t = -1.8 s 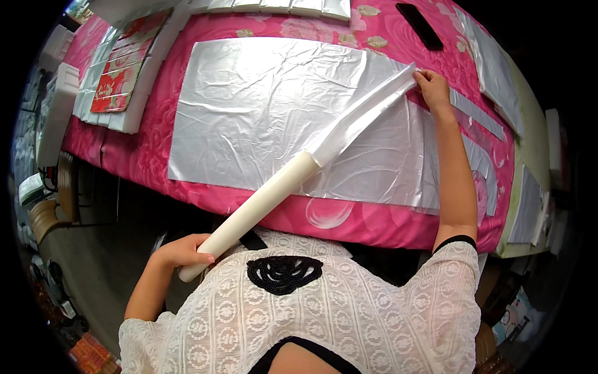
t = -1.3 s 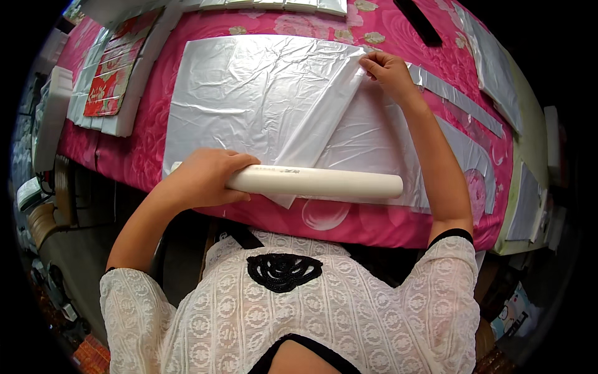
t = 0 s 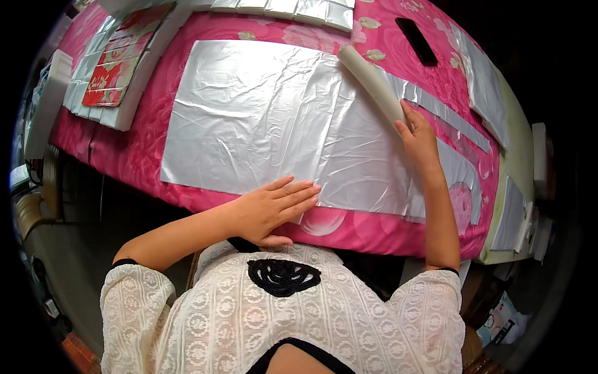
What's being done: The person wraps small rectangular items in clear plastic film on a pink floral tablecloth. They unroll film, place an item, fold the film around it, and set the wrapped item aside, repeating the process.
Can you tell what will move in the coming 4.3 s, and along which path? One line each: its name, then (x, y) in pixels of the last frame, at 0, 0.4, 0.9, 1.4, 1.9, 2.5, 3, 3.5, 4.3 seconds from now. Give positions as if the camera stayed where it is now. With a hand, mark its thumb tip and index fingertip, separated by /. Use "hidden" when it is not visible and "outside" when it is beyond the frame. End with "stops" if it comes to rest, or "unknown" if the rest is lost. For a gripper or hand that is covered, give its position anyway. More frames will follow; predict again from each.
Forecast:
white plastic tube: (392, 110) (315, 136) (320, 67) stops
thin white plastic bag: (320, 140) (307, 152) (300, 144) (307, 163) (306, 162) (306, 124) (314, 128) (312, 171) (310, 147)
left hand: (292, 245)/(316, 197) (304, 246)/(318, 204) (285, 237)/(299, 217) (288, 223)/(299, 200) (284, 188)/(300, 158) (309, 188)/(306, 142) (296, 161)/(300, 152) (290, 210)/(303, 182) (287, 154)/(278, 112)
right hand: (394, 124)/(397, 103) (334, 144)/(317, 122) (334, 95)/(320, 72) (317, 181)/(303, 166) (321, 173)/(315, 161) (319, 147)/(325, 143) (325, 145)/(317, 122) (322, 184)/(315, 175) (315, 148)/(320, 156)

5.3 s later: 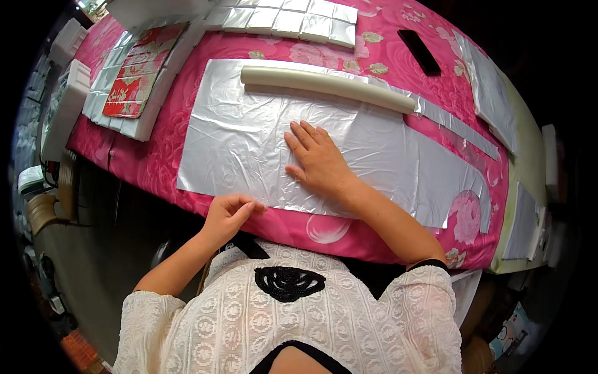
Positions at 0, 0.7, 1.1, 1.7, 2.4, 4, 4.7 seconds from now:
white plastic tube: (330, 85) (330, 85) (330, 85) (330, 85) (318, 90) (378, 172) (386, 174)
thin white plastic bag: (313, 161) (262, 201) (347, 10) stops
thin white plastic bag: (276, 140) (276, 140) (276, 140) (276, 140) (276, 140) (381, 178) (322, 144)
left hand: (253, 204)/(261, 207) (243, 217)/(244, 202) (196, 162)/(151, 143) (273, 9)/(240, 3) (333, 221)/(370, 190) (390, 195)/(390, 185) (228, 125)/(231, 123)
right hand: (287, 169)/(289, 134) (274, 197)/(274, 194) (359, 15)/(360, 16) (356, 24)/(368, 20) (368, 106)/(369, 90) (383, 216)/(390, 207) (368, 242)/(377, 244)

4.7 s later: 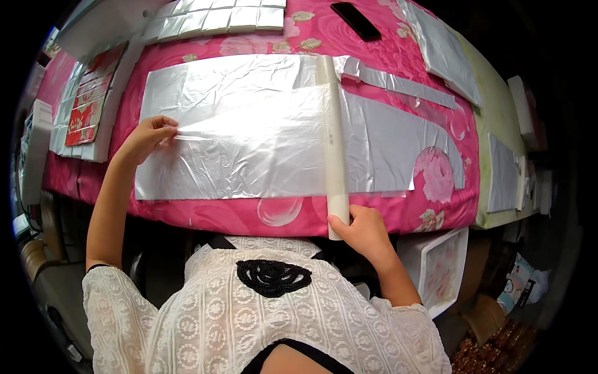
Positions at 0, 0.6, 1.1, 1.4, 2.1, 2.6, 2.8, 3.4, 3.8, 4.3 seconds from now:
thin white plastic bag: (271, 131) (282, 127) (282, 119) (282, 120) (283, 121) (272, 118) (258, 116) (242, 119) (259, 123) (259, 123)
left hand: (174, 129)/(176, 127) (322, 160)/(326, 126) (317, 162)/(313, 128) unknown
right hand: (329, 219)/(341, 219) (329, 229)/(347, 230) (325, 92)/(329, 106) (362, 61)/(356, 59) (454, 55)/(448, 43) (144, 194)/(133, 159) (153, 151)/(149, 125) (261, 81)/(268, 80) (438, 82)/(434, 82) (341, 171)/(339, 136)

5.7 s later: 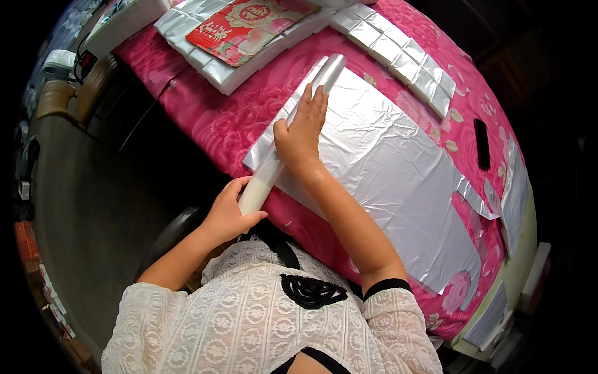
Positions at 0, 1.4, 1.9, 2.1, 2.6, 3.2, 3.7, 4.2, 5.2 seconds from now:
white plastic tube: (289, 131) (371, 183) (335, 208) (326, 211) (299, 226) (385, 208) (383, 207) (458, 214) (435, 172)
thin white plastic bag: (299, 117) (379, 172) (348, 199) (345, 201) (404, 187) (382, 188) (390, 189) (390, 200) (373, 212)
left hand: (264, 216)/(253, 180) (336, 216)/(333, 208) (295, 248)/(292, 236) (294, 249)/(291, 236) (257, 239)/(258, 244) (363, 215)/(384, 195) (342, 271)/(371, 235) (344, 274)/(373, 239) (324, 264)/(338, 256)
right hand: (284, 119)/(312, 87) (388, 161)/(389, 154) (419, 162)/(412, 164) (405, 169)/(402, 177) (454, 179)/(452, 183) (428, 159)/(425, 163) (424, 174)/(429, 161) (454, 223)/(466, 209) (391, 234)/(384, 213)

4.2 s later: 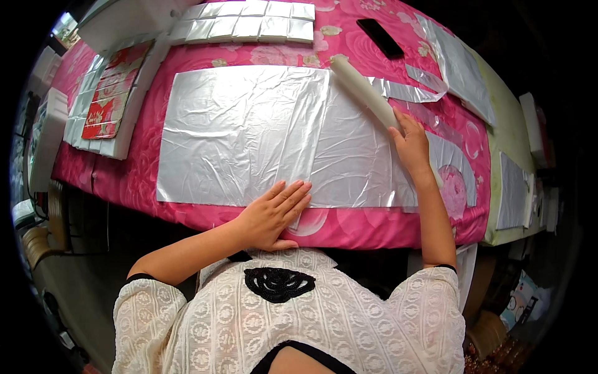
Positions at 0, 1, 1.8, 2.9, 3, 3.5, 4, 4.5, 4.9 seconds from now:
white plastic tube: (391, 117) (316, 96) stops
thin white plastic bag: (306, 150) (296, 170) (303, 175) (303, 142) (304, 142) (300, 172) (295, 155) (299, 154) (300, 156)
left hand: (300, 245)/(307, 196) (278, 245)/(286, 231) (286, 184)/(292, 162) (288, 173)/(291, 165) (287, 173)/(288, 168) (291, 208)/(295, 168) (282, 163)/(265, 132) (290, 163)/(295, 132) (320, 190)/(302, 136)
right hand: (393, 128)/(396, 107) (322, 182)/(297, 166) (315, 172)/(310, 165) (323, 151)/(308, 136) (324, 151)/(309, 139) (315, 184)/(309, 175) (308, 153)/(315, 162) (313, 155)/(318, 168) (312, 159)/(319, 171)

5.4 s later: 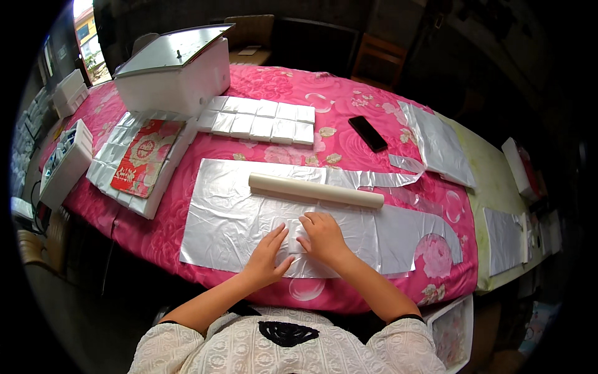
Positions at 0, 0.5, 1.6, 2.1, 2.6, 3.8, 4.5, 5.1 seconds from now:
white plastic tube: (317, 191) (317, 191) (317, 191) (317, 191) (329, 198) (328, 200) (326, 198) (330, 213)
thin white plastic bag: (297, 237) (249, 280) (305, 135) (305, 132) (300, 130) (298, 112) (306, 114) (312, 111)
left hand: (294, 259)/(286, 231) (237, 295)/(243, 300) (277, 184)/(281, 168) (327, 146)/(322, 136) (306, 137)/(292, 122) (308, 116)/(293, 102) (313, 127)/(301, 107) (321, 249)/(327, 214)
right hand: (298, 241)/(304, 221) (227, 285)/(234, 256) (304, 142)/(315, 144) (331, 184)/(337, 168) (325, 214)/(331, 195) (324, 218)/(330, 198) (325, 218)/(331, 197) (341, 226)/(349, 212)

